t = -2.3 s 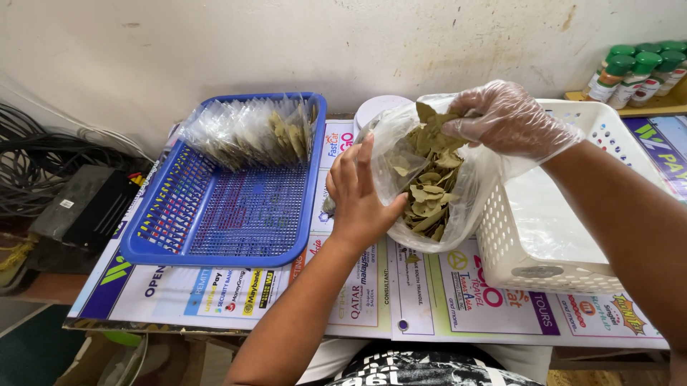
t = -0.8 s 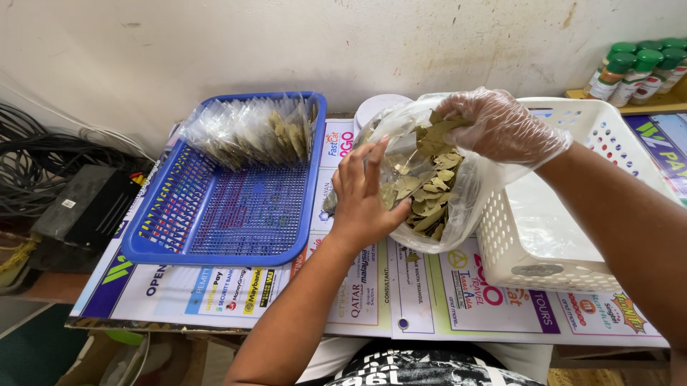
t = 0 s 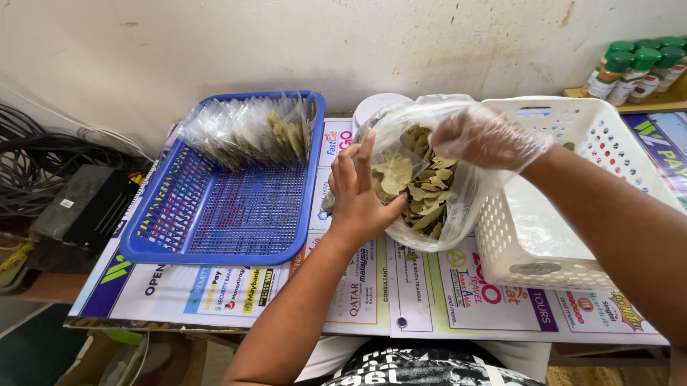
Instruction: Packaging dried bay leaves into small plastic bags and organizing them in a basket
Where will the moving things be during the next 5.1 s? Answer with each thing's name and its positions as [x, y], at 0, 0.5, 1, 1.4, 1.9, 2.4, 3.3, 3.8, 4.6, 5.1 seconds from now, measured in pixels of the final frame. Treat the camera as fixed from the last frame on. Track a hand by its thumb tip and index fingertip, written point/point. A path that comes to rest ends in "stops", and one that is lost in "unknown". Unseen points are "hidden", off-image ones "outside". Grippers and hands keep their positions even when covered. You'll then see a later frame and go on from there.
small clear plastic bag: [395, 163] [394, 165] [397, 166] [398, 170] [405, 172] [393, 169] [395, 161] [407, 169] [396, 176] [361, 155]
few dried bay leaves: hidden [429, 185] [435, 145] [421, 145] hidden hidden hidden hidden hidden hidden
left hand: [402, 199]/[372, 133] [402, 199]/[371, 134] [405, 199]/[377, 134] [409, 202]/[383, 137] [408, 204]/[388, 140] [422, 200]/[366, 130] [371, 164]/[364, 160] [388, 173]/[395, 161] [404, 170]/[414, 162] [354, 152]/[357, 139]
right hand: [437, 146]/[427, 141] [432, 187]/[425, 174] [444, 144]/[437, 128] [421, 155]/[414, 141] [416, 149]/[412, 143] [403, 157]/[398, 157] [416, 168]/[409, 165] [404, 161]/[401, 160] [406, 166]/[407, 163] [428, 174]/[426, 160]

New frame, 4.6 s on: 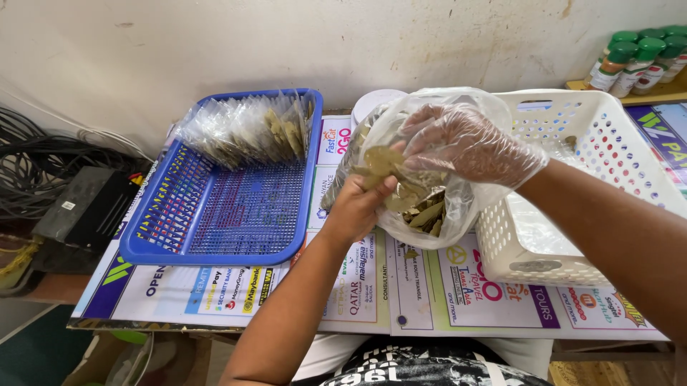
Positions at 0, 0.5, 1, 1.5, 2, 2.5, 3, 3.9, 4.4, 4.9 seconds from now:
small clear plastic bag: [394, 174] [359, 152] [366, 152] [383, 158] [396, 170] [387, 154] [397, 144] [295, 162] [142, 119] [141, 119]
dried bay leaf: hidden hidden [413, 166] [422, 120] [396, 154] hidden hidden hidden hidden hidden
left hand: [402, 167]/[412, 159] [352, 149]/[355, 136] [357, 151]/[360, 147] [372, 153]/[377, 158] [412, 187]/[414, 177] [383, 162]/[390, 150] [367, 165]/[368, 136] [276, 150]/[295, 140] [131, 129]/[130, 112] [131, 135]/[130, 115]
right hand: [405, 162]/[406, 160] [428, 171]/[426, 157] [422, 171]/[414, 165] [431, 124]/[424, 120] [402, 152]/[403, 138] [426, 105]/[410, 111] [435, 121]/[431, 80] [426, 130]/[410, 108] [428, 136]/[415, 120] [429, 138]/[414, 122]

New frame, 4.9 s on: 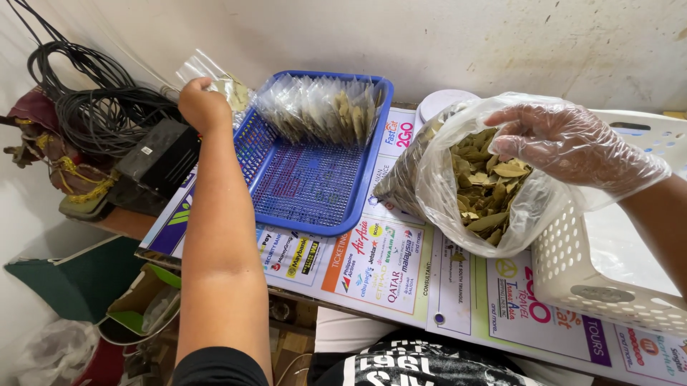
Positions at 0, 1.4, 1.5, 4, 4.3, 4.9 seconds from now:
small clear plastic bag: [218, 84] [256, 101] [257, 101] hidden hidden hidden
small clear plastic bag: hidden hidden hidden [614, 97] [571, 122] [486, 170]
left hand: [207, 98]/[210, 79] [264, 112]/[259, 96] [264, 111]/[258, 93] unknown
right hand: [500, 144]/[485, 126] [495, 154]/[480, 132] [496, 153]/[481, 131] [641, 119]/[636, 116] unknown

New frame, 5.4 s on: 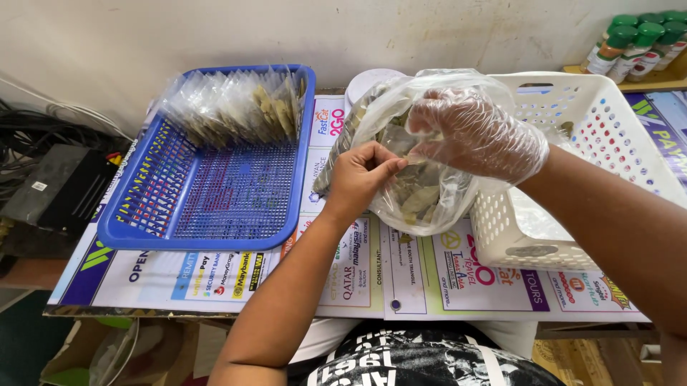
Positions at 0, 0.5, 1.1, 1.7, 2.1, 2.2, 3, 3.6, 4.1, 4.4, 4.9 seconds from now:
small clear plastic bag: [413, 172] [412, 146] [398, 152] [391, 128] [372, 138] [371, 138] [390, 140] [395, 138] [383, 141] [395, 138] [394, 151]
bunch of dried bay leaves: hidden hidden hidden hidden hidden hidden [423, 107] [438, 115] [416, 110] [427, 92] [392, 118]
left hand: [405, 161]/[396, 163] [394, 153]/[388, 138] [390, 149]/[367, 112] [406, 166]/[356, 107] [394, 156]/[346, 106] [395, 156]/[347, 105] [412, 172]/[364, 109] [415, 178]/[369, 112] [407, 165]/[355, 109] [417, 175]/[370, 110] [393, 152]/[390, 140]
right hand: [416, 147]/[411, 128] [432, 102]/[443, 112] [430, 127]/[411, 133] [439, 75]/[439, 84] [418, 142]/[403, 101] [426, 147]/[403, 110] [441, 96]/[436, 90] [448, 105]/[441, 96] [430, 113]/[427, 112] [441, 85]/[432, 79] [412, 113]/[413, 109]

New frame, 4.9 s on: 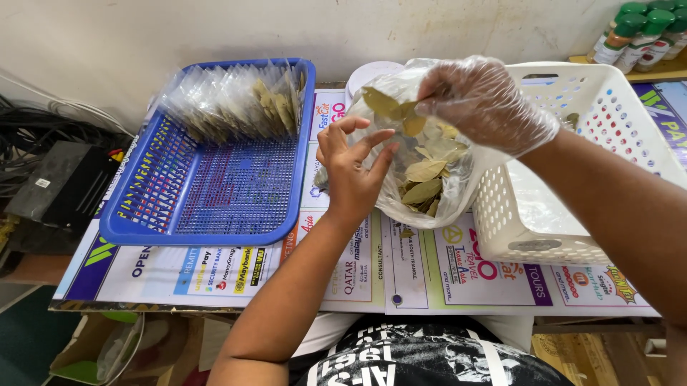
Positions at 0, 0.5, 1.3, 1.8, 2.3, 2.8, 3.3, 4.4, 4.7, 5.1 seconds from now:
bunch of dried bay leaves: [395, 112] [382, 123] [387, 131] [379, 238] stops
left hand: [396, 147]/[393, 134] [387, 140]/[382, 138] [370, 130]/[367, 128] [378, 134]/[375, 134] [404, 152]/[400, 151] [400, 147]/[399, 143] [393, 143]/[389, 142] [390, 142]/[386, 137] [395, 145]/[391, 144] [392, 146]/[388, 147]
right hand: [416, 106]/[417, 101] [411, 123]/[409, 116] [415, 130]/[405, 129] [416, 133]/[409, 133] [406, 124]/[404, 129] [400, 129]/[410, 132] [398, 126]/[401, 134] [408, 134]/[406, 141] [406, 137]/[405, 142] [401, 137]/[410, 140]

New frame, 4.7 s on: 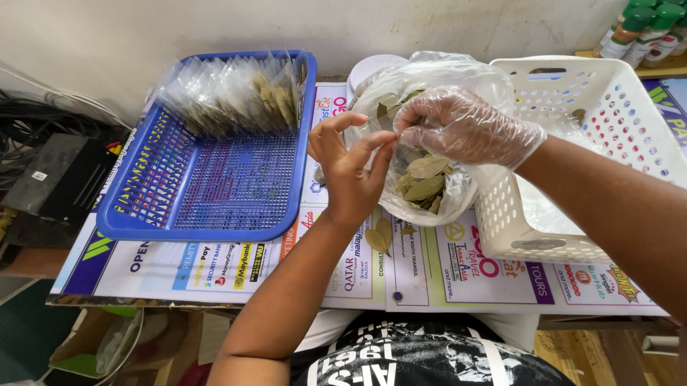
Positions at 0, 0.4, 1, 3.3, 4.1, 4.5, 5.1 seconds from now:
small clear plastic bag: [401, 148] [402, 149] [399, 135] [416, 131] [405, 131] [401, 129] [399, 133]
bunch of dried bay leaves: [379, 235] [379, 235] [379, 235] [449, 93] [433, 48] [421, 53] [402, 117]
left hand: [396, 139]/[392, 139] [393, 141]/[389, 142] [359, 133]/[357, 145] [387, 131]/[386, 108] [375, 123]/[369, 127] [369, 120]/[362, 127] [378, 125]/[372, 131]
right hand: [407, 132]/[407, 136] [402, 132]/[411, 134] [421, 99]/[411, 81] [466, 85]/[464, 87] [457, 28]/[446, 24] [437, 37]/[435, 28] [416, 91]/[406, 90]

